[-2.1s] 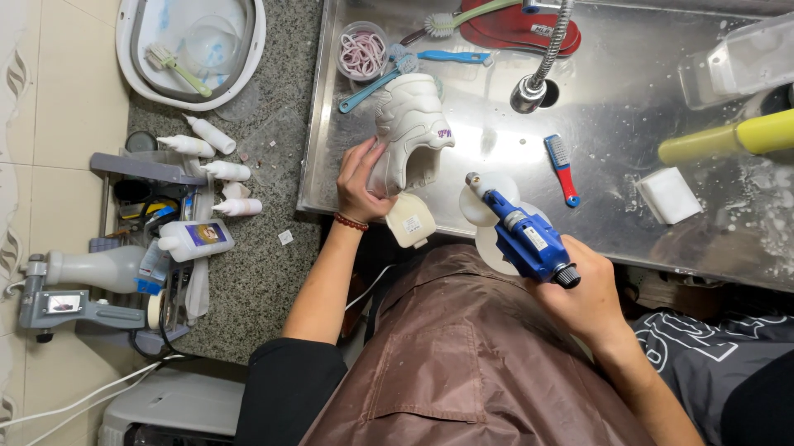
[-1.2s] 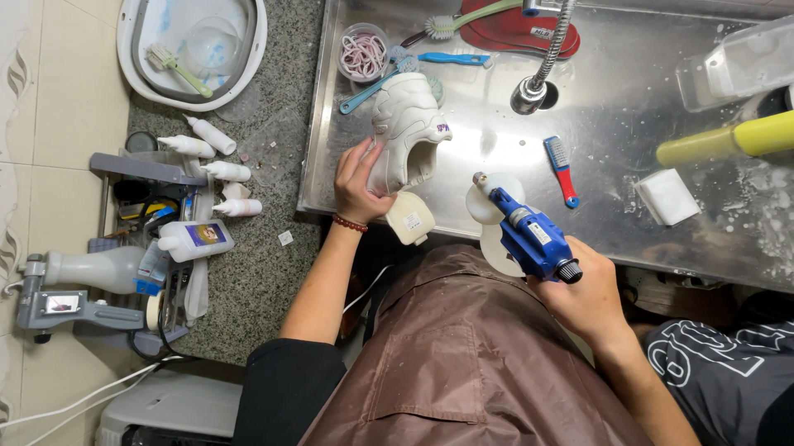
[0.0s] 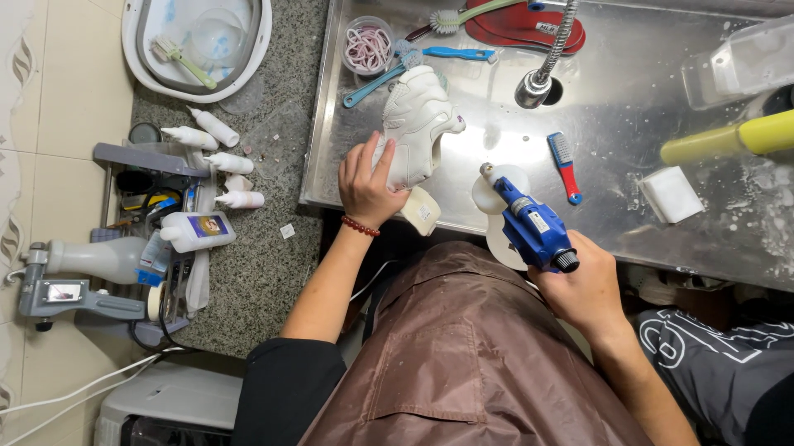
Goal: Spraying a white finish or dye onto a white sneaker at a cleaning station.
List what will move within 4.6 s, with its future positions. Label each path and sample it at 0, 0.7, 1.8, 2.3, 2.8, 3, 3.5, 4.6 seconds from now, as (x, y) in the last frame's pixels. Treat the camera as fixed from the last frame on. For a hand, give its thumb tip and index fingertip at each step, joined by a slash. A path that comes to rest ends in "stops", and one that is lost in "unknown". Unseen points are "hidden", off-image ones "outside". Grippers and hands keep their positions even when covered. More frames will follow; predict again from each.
white sneaker: (416, 134) (414, 135) (355, 127) (361, 131) (369, 138) (364, 140) (379, 168) (367, 172)
blue spray gun with white bottle: (525, 224) (507, 223) (455, 216) (456, 211) (463, 203) (469, 200) (482, 210) (470, 184)
left hand: (399, 181)/(391, 142) (396, 182)/(389, 145) (358, 176)/(334, 142) (361, 180)/(338, 147) (362, 187)/(343, 154) (365, 185)/(342, 151) (336, 175)/(347, 180) (354, 169)/(360, 159)
right hand: (534, 268)/(542, 248) (518, 264)/(525, 245) (475, 251)/(476, 231) (475, 245)/(474, 228) (479, 244)/(479, 225) (484, 239)/(487, 217) (491, 250)/(494, 226) (479, 226)/(482, 206)

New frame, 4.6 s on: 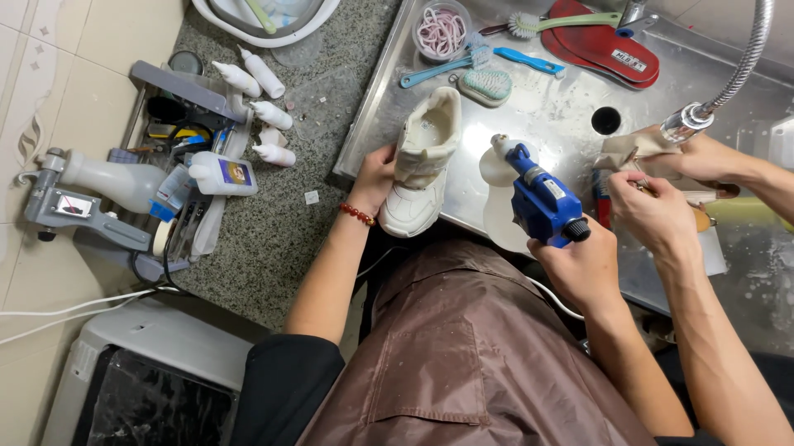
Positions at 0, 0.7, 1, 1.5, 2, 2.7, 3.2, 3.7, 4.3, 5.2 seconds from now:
white sneaker: (422, 161) (422, 166) (425, 171) (430, 176) (434, 176) (428, 154) (431, 137) (428, 106) (426, 107) (402, 150)
blue spray gun with white bottle: (536, 198) (533, 186) (532, 184) (531, 188) (529, 191) (530, 213) (537, 224) (520, 224) (522, 224) (542, 223)
left hand: (412, 155)/(417, 146) (413, 165)/(422, 152) (416, 166)/(423, 153) (417, 181)/(419, 148) (422, 189)/(418, 146) (407, 178)/(403, 136) (412, 171)/(407, 122) (422, 163)/(410, 109) (423, 163)/(408, 113) (384, 158)/(382, 128)
right hand: (535, 242)/(542, 223) (533, 229)/(540, 210) (533, 230)/(539, 210) (535, 231)/(538, 215) (534, 238)/(535, 214) (533, 257)/(539, 233) (537, 264)/(537, 239) (530, 267)/(536, 247) (531, 266)/(536, 245) (537, 265)/(548, 247)

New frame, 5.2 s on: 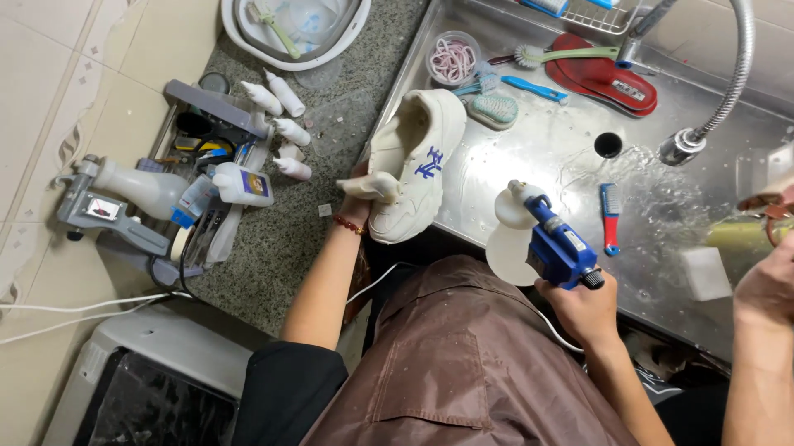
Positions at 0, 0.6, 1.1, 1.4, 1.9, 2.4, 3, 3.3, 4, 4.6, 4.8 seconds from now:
white sneaker: (412, 166) (428, 173) (464, 187) (486, 187) (495, 191) (469, 118) (459, 143) (446, 152) (449, 170) (450, 175) (448, 177)
blue spray gun with white bottle: (547, 242) (536, 256) (572, 275) (588, 287) (599, 295) (597, 316) (594, 312) (590, 312) (687, 329) (771, 392) (770, 411)
left hand: (394, 173)/(393, 144) (383, 166)/(395, 162) (453, 171)/(460, 172) (481, 172)/(493, 180) (491, 170)/(493, 186) (497, 165)/(465, 123) (479, 170)/(451, 141) (477, 175)/(434, 153) (482, 191)/(470, 159) (489, 199)/(504, 166) (493, 200)/(502, 173)
right hand: (541, 283)/(552, 266) (532, 298)/(535, 274) (557, 313)/(565, 293) (569, 326)/(584, 311) (578, 334)/(588, 318) (580, 349)/(597, 329) (578, 346)/(592, 327) (567, 346)/(587, 331) (730, 370)/(634, 346) (740, 424)/(740, 416) (748, 432)/(750, 430)

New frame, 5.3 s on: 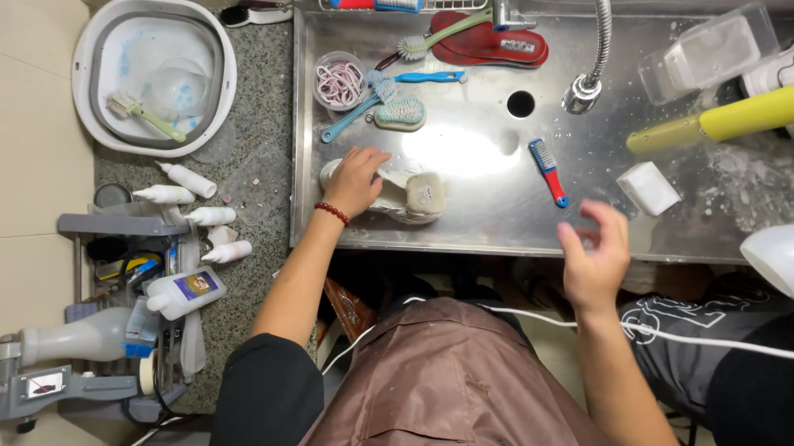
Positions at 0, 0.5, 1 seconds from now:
chrome flexible faucet spout: (582, 94) (566, 96) (475, 128)
left hand: (379, 180)/(388, 160) (385, 356)/(377, 329) (392, 381)/(388, 373)
right hand: (562, 227)/(583, 205) (546, 99)/(564, 79) (470, 131)/(465, 108)

